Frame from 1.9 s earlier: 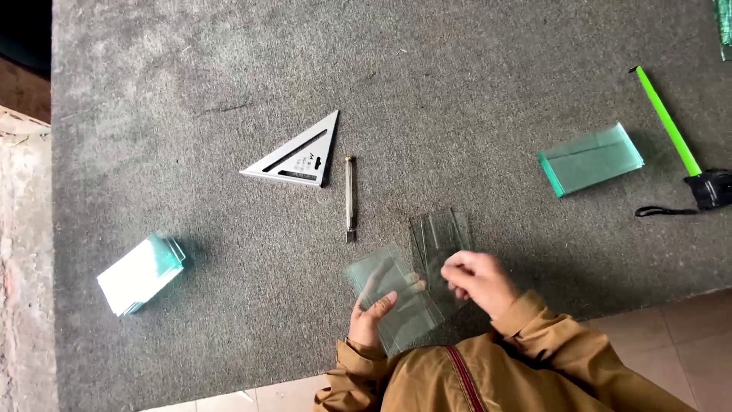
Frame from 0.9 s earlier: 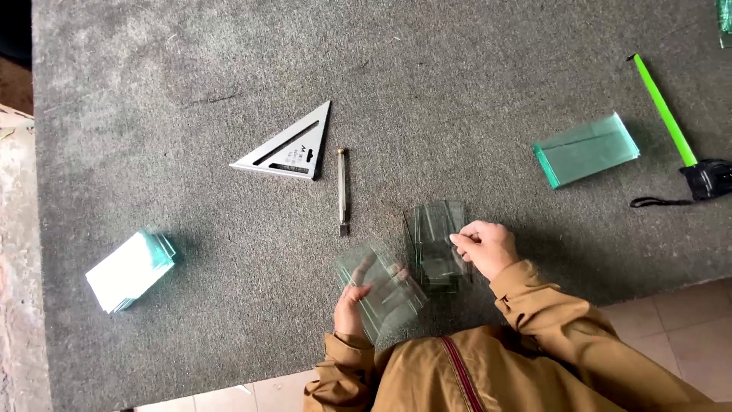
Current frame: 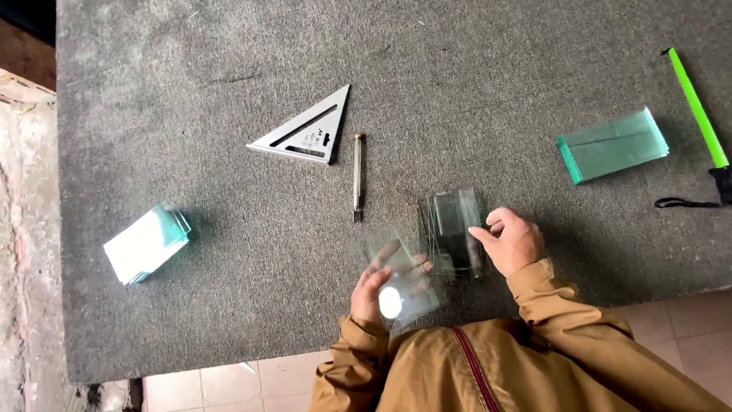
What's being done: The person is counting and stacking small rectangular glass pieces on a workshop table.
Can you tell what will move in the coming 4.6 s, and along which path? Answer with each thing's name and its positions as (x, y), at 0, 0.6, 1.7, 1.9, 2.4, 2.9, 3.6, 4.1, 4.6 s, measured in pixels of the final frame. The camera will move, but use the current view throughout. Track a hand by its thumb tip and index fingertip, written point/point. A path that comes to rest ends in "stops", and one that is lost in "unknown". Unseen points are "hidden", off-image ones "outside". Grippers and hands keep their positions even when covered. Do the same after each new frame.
stack of small glass pieces: (395, 280) (394, 274) (456, 242) (456, 242) (452, 232) (442, 221) (457, 223) (468, 217) (443, 252)
left hand: (392, 273)/(396, 243) (384, 270)/(390, 242) (396, 252)/(407, 261) (379, 247)/(395, 257) (428, 242)/(405, 233) (416, 224)/(405, 234) (443, 236)/(424, 204) (449, 230)/(438, 209) (434, 302)/(417, 225)
right hand: (471, 232)/(485, 226) (473, 231)/(484, 232) (468, 238)/(466, 240) (472, 231)/(478, 232) (455, 237)/(483, 224) (440, 244)/(452, 236) (495, 244)/(519, 178) (477, 226)/(489, 197) (442, 252)/(432, 244)

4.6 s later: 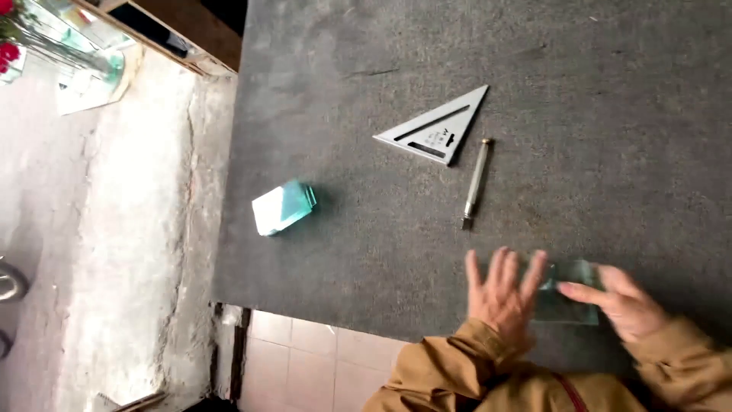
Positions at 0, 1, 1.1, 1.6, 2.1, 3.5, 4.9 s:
stack of small glass pieces: (560, 292) (292, 203) (287, 201) (278, 206) stops
left hand: (535, 341)/(535, 254) (294, 235)/(289, 192) (284, 230)/(279, 188) (292, 235)/(276, 170) (540, 256)/(507, 177) outside outside
right hand: (558, 290)/(546, 278) (568, 296)/(566, 284) (573, 295)/(571, 285) (521, 275)/(527, 270) (678, 311)/(688, 300) outside outside

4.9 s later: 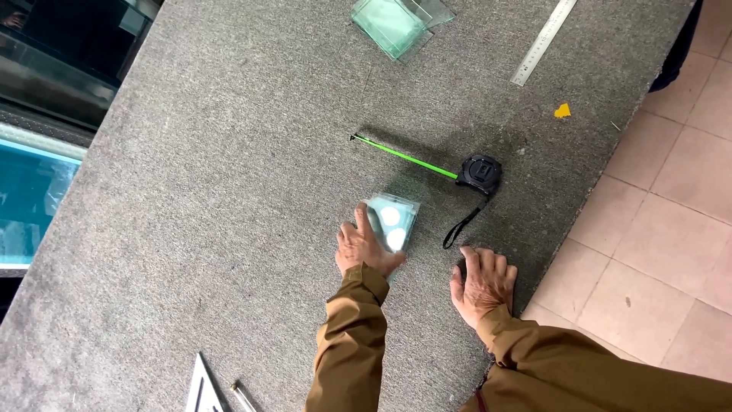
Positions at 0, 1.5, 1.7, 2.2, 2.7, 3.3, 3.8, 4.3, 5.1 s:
stack of small glass pieces: (387, 230) outside outside outside outside outside outside outside outside
left hand: (395, 257)/(361, 204) outside outside outside outside outside outside outside outside
right hand: (458, 272)/(463, 249) outside (352, 407)/(355, 407) outside (356, 372)/(358, 367) (359, 377)/(364, 378) outside outside outside

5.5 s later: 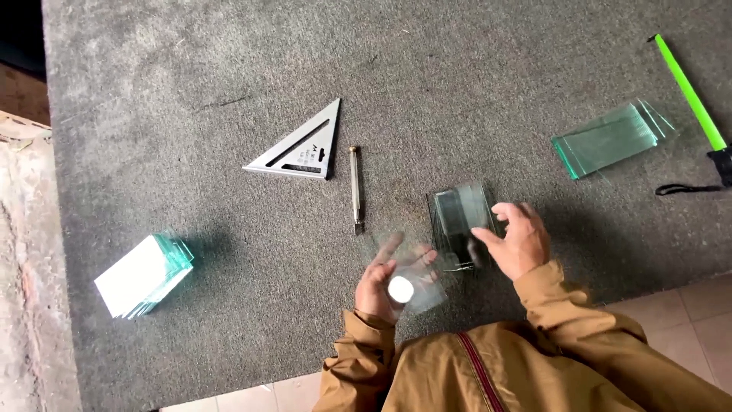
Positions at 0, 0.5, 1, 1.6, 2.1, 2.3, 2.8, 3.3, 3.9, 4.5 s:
stack of small glass pieces: (403, 275) (401, 274) (463, 226) (463, 226) (463, 226) (463, 226) (463, 226) (456, 215) (448, 204) (454, 218)
single clear glass piece: hidden hidden hidden (629, 130) (622, 135) (629, 144) (495, 208) hidden hidden hidden
left hand: (396, 262)/(401, 231) (394, 258)/(401, 235) (386, 245)/(404, 251) (446, 212)/(439, 221) (442, 215)/(408, 208) (441, 216)/(411, 211) (432, 206)/(428, 217) (448, 202)/(425, 219) (423, 194)/(428, 202) (446, 227)/(427, 196)
right hand: (473, 231)/(488, 215) (485, 220)/(488, 221) (478, 229)/(476, 231) (576, 195)/(582, 201) (611, 162)/(610, 171) (625, 162)/(622, 169) (512, 237)/(511, 239) (454, 234)/(480, 221) (457, 226)/(469, 213) (495, 243)/(523, 183)

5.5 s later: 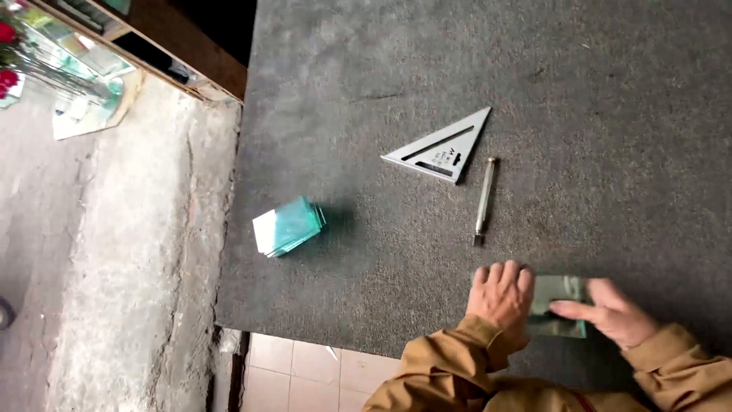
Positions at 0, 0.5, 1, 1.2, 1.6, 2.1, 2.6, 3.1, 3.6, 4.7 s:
stack of small glass pieces: (549, 306) hidden hidden hidden hidden hidden hidden hidden (355, 261) (355, 261)
stack of small glass pieces: outside outside outside outside outside outside outside outside (661, 308) (536, 321)
right hand: (549, 303)/(538, 293) (588, 290)/(586, 268) (724, 346)/(721, 334) outside outside outside outside outside (702, 300)/(700, 284) (574, 302)/(575, 303)

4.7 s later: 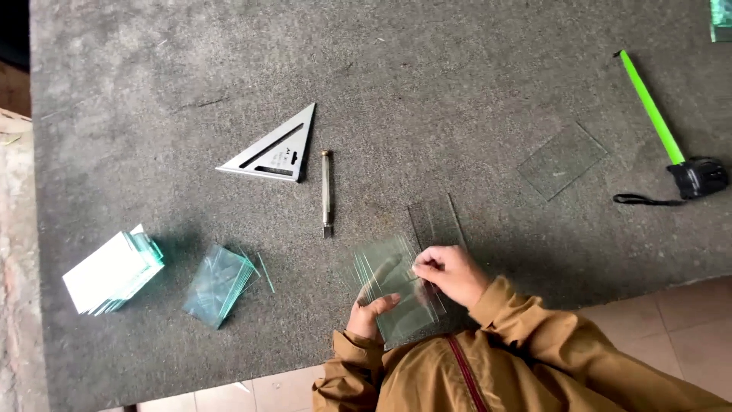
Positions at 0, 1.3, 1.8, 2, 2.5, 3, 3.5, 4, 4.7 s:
stack of small glass pieces: (395, 288) (389, 287) (380, 285) (392, 285) (381, 286) (388, 290) (411, 288) (440, 233) (440, 233)
single clear glass piece: (563, 161) (563, 161) (563, 161) (563, 161) (563, 161) (563, 161) (563, 161) (563, 161) (443, 238)
left hand: (397, 301)/(394, 259) (394, 294)/(390, 250) (368, 291)/(378, 252) (395, 291)/(393, 251) (370, 290)/(384, 252) (387, 289)/(395, 258) (400, 286)/(414, 264) (391, 287)/(411, 266) (385, 265)/(393, 272)
right hand: (419, 262)/(421, 263) (428, 240)/(443, 220) (458, 219)/(463, 219) (434, 234)/(447, 219) (455, 220)/(461, 221) (459, 219)/(458, 225) (421, 245)/(423, 248) (449, 216)/(462, 205) (451, 224)/(461, 220)

